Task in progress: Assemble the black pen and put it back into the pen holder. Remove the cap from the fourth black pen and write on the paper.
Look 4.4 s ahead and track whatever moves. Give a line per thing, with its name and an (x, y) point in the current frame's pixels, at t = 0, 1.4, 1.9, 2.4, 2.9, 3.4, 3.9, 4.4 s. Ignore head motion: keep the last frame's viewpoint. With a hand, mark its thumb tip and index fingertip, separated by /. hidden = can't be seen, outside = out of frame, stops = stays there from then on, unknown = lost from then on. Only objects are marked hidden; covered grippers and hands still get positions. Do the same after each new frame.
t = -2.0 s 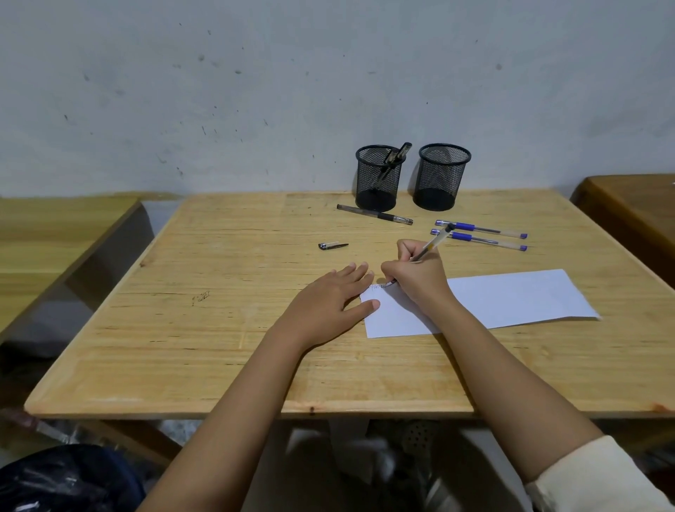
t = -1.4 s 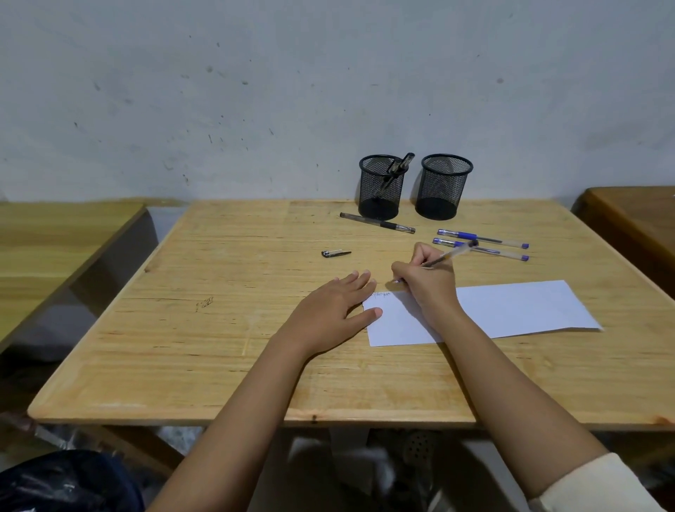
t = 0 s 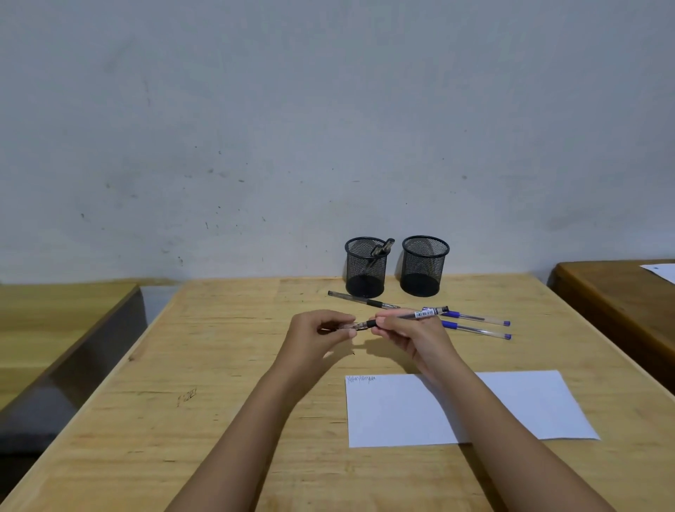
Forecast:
black pen: (406, 317) (366, 268) (424, 205) (384, 246) (378, 253) stops
black pen cap: (356, 326) (368, 227) (452, 183) hidden hidden hidden hidden hidden
black pen: (364, 301) (364, 301) (364, 301) (364, 301) (364, 301) (359, 299) (357, 276) (397, 306)
black pen cap: (391, 307) (391, 307) (391, 307) (391, 307) (391, 307) (382, 310) (372, 313) (349, 310)
left hand: (356, 333)/(357, 319) (373, 232)/(372, 216) (368, 257)/(361, 243) (371, 257)/(366, 242) (358, 275)/(337, 256) (332, 326)/(312, 301) (332, 327)/(315, 308) (348, 310)/(352, 306)
right hand: (378, 322)/(376, 316) (358, 303)/(367, 293) (405, 216)/(410, 214) (380, 231)/(380, 235) (406, 247)/(402, 241) (376, 303)/(373, 302) (365, 297)/(359, 289) (359, 315)/(366, 307)

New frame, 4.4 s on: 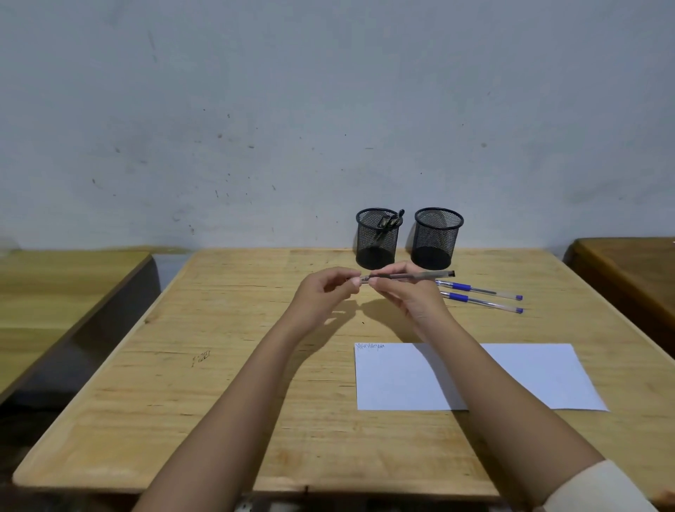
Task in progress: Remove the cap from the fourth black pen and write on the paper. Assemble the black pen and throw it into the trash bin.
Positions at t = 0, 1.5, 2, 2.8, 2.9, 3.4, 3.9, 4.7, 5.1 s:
black pen: (409, 276) (427, 294) (443, 318) (428, 337) (427, 337) (427, 337) (428, 337) (443, 301) (440, 314)
black pen cap: (360, 280) (330, 307) (327, 311) (327, 311) (327, 311) (327, 311) (327, 311) (327, 308) (340, 310)
left hand: (358, 280)/(363, 276) (329, 308)/(329, 304) (383, 355)/(381, 335) (382, 365)/(376, 327) (381, 365)/(375, 327) (381, 364)/(375, 326) (381, 364)/(375, 326) (328, 310)/(321, 308) (341, 314)/(343, 308)
right hand: (369, 285)/(377, 277) (392, 296)/(394, 287) (401, 304)/(401, 304) (391, 342)/(402, 344) (389, 341)/(401, 344) (391, 339)/(400, 341) (393, 337)/(408, 339) (417, 294)/(408, 288) (412, 304)/(406, 299)

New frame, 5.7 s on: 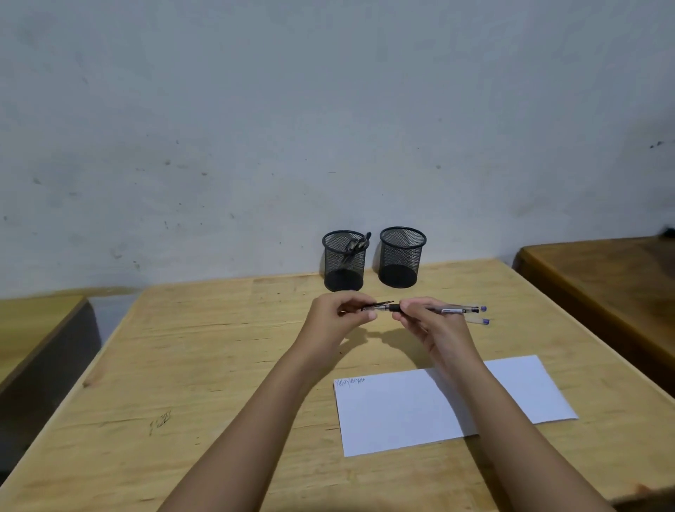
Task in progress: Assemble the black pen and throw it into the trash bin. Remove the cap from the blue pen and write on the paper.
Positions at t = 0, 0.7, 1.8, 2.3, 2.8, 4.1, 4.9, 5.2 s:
black pen: (432, 309) (587, 280) outside hidden hidden hidden hidden hidden
black pen cap: (374, 306) (528, 282) hidden hidden hidden hidden hidden hidden
blue pen: (472, 320) (472, 320) (472, 320) (472, 320) (472, 320) (434, 316) (367, 310) (357, 305)
blue pen cap: (411, 312) (411, 312) (411, 312) hidden hidden (409, 314) (339, 308) (314, 304)
left hand: (377, 316)/(378, 302) (526, 290)/(534, 280) outside outside outside (317, 333)/(299, 313) (347, 307)/(354, 305) (317, 304)/(321, 300)
right hand: (403, 303)/(401, 304) (562, 280)/(563, 274) outside outside outside (436, 316)/(427, 319) (358, 311)/(348, 310) (367, 311)/(362, 307)

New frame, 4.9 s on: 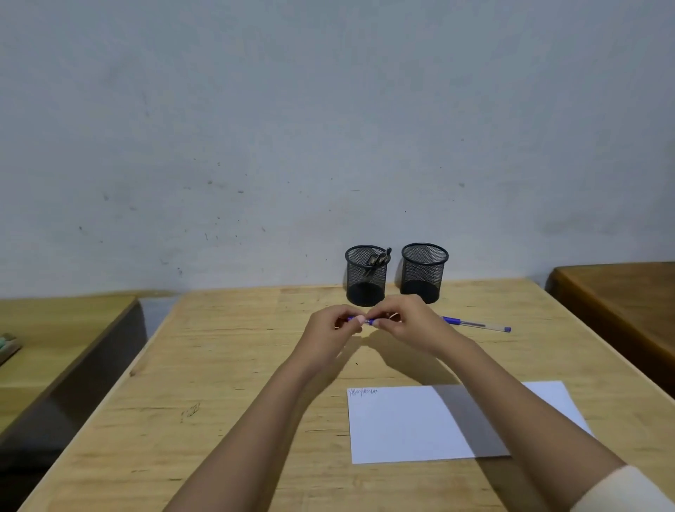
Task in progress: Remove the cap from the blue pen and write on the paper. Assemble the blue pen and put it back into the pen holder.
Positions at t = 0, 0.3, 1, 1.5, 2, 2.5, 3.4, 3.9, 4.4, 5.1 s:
blue pen: (385, 323) (374, 316) (399, 298) (453, 320) (428, 338) (420, 355) (425, 349) (417, 350) (421, 350) (432, 336)
blue pen cap: (356, 319) (332, 314) (354, 312) (344, 348) (345, 355) stops
left hand: (363, 318)/(370, 317) (334, 313)/(338, 310) (338, 306)/(347, 311) (339, 345)/(341, 347) (339, 350)/(338, 339) (374, 420)/(362, 374) (373, 418)/(363, 372) (373, 419)/(363, 372) (374, 418)/(362, 372) (355, 381)/(348, 359)
right hand: (374, 323)/(364, 322) (381, 323)/(377, 319) (376, 304)/(377, 301) (412, 322)/(423, 321) (382, 352)/(394, 350) (384, 379)/(402, 379) (386, 373)/(402, 375) (381, 376)/(397, 376) (383, 376)/(399, 377) (396, 340)/(395, 335)

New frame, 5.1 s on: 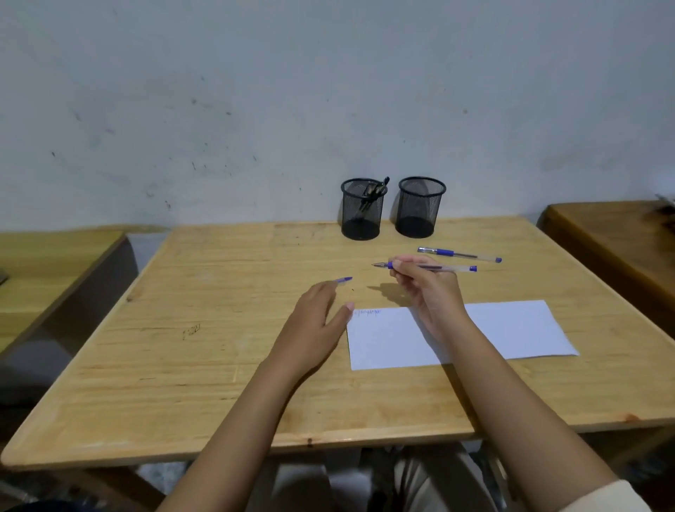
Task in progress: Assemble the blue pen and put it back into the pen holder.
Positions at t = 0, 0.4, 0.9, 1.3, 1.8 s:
blue pen: (426, 267) (431, 254) (437, 252) (437, 231) (451, 231)
blue pen cap: (343, 281) (345, 280) (378, 255) (386, 236) (399, 231)
left hand: (353, 301)/(345, 285) (343, 281)/(344, 278) (376, 264)/(380, 253) (389, 243)/(393, 232) (403, 236)/(407, 224)
right hand: (393, 264)/(392, 259) (408, 254)/(402, 251) (411, 252)/(406, 249) (414, 235)/(409, 227) (425, 237)/(421, 224)

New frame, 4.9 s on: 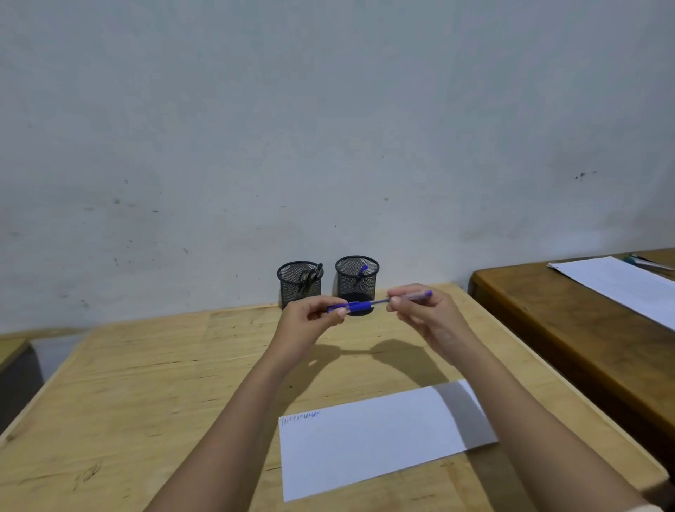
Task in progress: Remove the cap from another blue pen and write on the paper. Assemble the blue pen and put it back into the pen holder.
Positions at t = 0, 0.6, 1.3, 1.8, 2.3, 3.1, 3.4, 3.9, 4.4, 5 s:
blue pen: (378, 302) (443, 312) (376, 356) (359, 376) (353, 373) (355, 374) (356, 375) (372, 372) (378, 347) (381, 339)
blue pen cap: (336, 307) (299, 341) (298, 356) (298, 356) (298, 356) (298, 356) (298, 356) (298, 356) (298, 356) (310, 342)
left hand: (346, 313)/(349, 305) (301, 348)/(308, 345) (300, 380)/(304, 369) (318, 435)/(308, 388) (319, 433)/(308, 386) (318, 432)/(309, 386) (318, 432)/(308, 386) (318, 432)/(309, 385) (280, 369)/(286, 379) (312, 346)/(315, 339)
right hand: (389, 307)/(386, 299) (411, 312)/(422, 313) (335, 361)/(347, 358) (325, 398)/(345, 392) (321, 397)/(334, 393) (325, 395)/(340, 394) (325, 397)/(341, 394) (336, 386)/(354, 388) (357, 340)/(354, 335) (361, 335)/(357, 336)

